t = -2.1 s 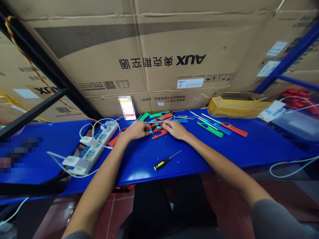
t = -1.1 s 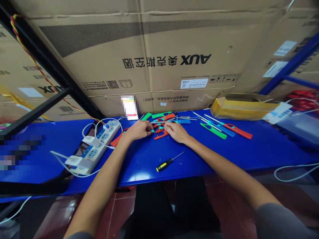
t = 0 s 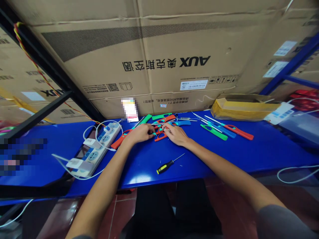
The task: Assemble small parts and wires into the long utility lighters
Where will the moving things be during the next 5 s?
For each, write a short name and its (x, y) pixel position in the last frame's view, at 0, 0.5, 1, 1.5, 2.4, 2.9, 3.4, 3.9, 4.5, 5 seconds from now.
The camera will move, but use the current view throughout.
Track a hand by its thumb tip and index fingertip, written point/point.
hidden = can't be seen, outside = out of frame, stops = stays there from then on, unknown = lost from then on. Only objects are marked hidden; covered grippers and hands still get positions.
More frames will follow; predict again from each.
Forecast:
curved teal lighter trigger: (154, 134) (154, 134) (154, 134) (154, 135) (134, 143) stops
left hand: (153, 135)/(154, 135) (153, 135)/(154, 135) (152, 135)/(154, 135) (152, 136)/(154, 136) (150, 130)/(148, 131) (144, 138)/(144, 139) (151, 134)/(150, 133) (158, 135)/(158, 132) stops
right hand: (165, 130)/(162, 130) (168, 128)/(163, 127) (167, 129)/(162, 124) (165, 133)/(160, 125) (166, 132)/(164, 132) (168, 134)/(164, 133) (166, 136)/(163, 135) stops

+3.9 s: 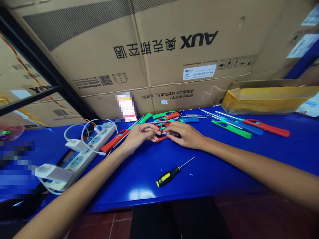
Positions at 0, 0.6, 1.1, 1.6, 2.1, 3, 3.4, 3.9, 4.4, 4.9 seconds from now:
left hand: (158, 133)/(158, 131) (161, 132)/(160, 133) (160, 131)/(159, 133) (160, 132)/(159, 133) (161, 132)/(160, 133) (161, 133)/(161, 133) (162, 133)/(161, 136) stops

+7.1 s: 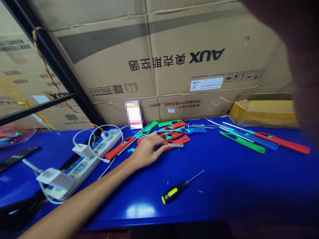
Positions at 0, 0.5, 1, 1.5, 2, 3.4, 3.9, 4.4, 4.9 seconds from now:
clear lighter fuel tank with thin tube: (175, 145) (174, 146) (173, 144) (167, 138) (170, 138) (171, 138) (171, 140) (171, 144) (172, 146)
left hand: (167, 145)/(168, 146) (169, 147)/(170, 148) (167, 145)/(168, 147) (167, 142)/(167, 143) (167, 143)/(167, 144) (161, 142)/(163, 143) (162, 144)/(163, 145) (166, 147)/(169, 147) (171, 147)/(174, 136)

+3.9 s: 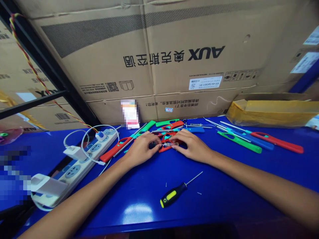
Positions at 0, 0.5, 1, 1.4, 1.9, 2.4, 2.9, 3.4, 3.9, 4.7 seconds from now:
clear lighter fuel tank with thin tube: (170, 144) (170, 148) (171, 151) stops
red lighter shell half: (167, 148) (175, 144) (175, 143) (175, 144) (176, 143) (176, 145) (176, 145) (176, 145) (169, 144) (173, 145)
blue lighter shell half: (195, 129) (195, 129) (195, 129) (204, 132) (204, 136) hidden hidden hidden (205, 140) (205, 140)
left hand: (160, 145)/(161, 146) (164, 149)/(167, 148) (169, 148)/(173, 137) (170, 147)/(172, 137) (170, 148)/(173, 140) (166, 143)/(170, 133) (162, 139)/(168, 135) (156, 134)/(157, 131) (156, 134)/(157, 131) (163, 140)/(164, 137)
right hand: (173, 146)/(169, 143) (172, 149)/(171, 145) (179, 136)/(170, 132) (180, 136)/(171, 133) (180, 136)/(169, 132) (185, 133)/(170, 128) (184, 131)/(168, 127) (178, 135)/(174, 136) (167, 155)/(165, 148) (169, 150)/(167, 146)

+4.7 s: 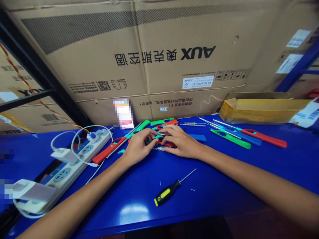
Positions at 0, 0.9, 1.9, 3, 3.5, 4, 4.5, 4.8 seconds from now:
small teal plastic lighter part: (159, 137) (163, 140) (162, 150) (166, 139) (169, 140) (168, 142) (167, 144) (167, 144)
red lighter shell half: (167, 143) (175, 143) (175, 143) (175, 143) (175, 143) (175, 143) hidden hidden
left hand: (157, 139)/(158, 136) (155, 152)/(156, 152) (154, 148)/(156, 151) (158, 142)/(159, 143) (158, 141)/(160, 142) (158, 142)/(160, 144) stops
right hand: (163, 149)/(162, 145) (166, 141)/(164, 140) (166, 149)/(162, 150) (168, 142)/(166, 139) (167, 142)/(163, 141) (167, 144)/(162, 142) stops

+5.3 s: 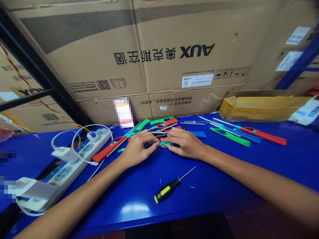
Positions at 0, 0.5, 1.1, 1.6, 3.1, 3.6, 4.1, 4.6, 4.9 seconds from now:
left hand: (159, 143)/(159, 146) (159, 143)/(159, 146) (159, 144)/(159, 148) (160, 145)/(159, 147) (159, 144)/(160, 146) (160, 144)/(160, 145) (159, 142)/(161, 139) (160, 143)/(162, 143) (161, 143)/(162, 143)
right hand: (167, 145)/(161, 143) (166, 146)/(162, 144) (166, 147)/(162, 144) (166, 146)/(162, 144) (166, 145)/(162, 143) (166, 145)/(161, 143) (166, 139)/(163, 143) stops

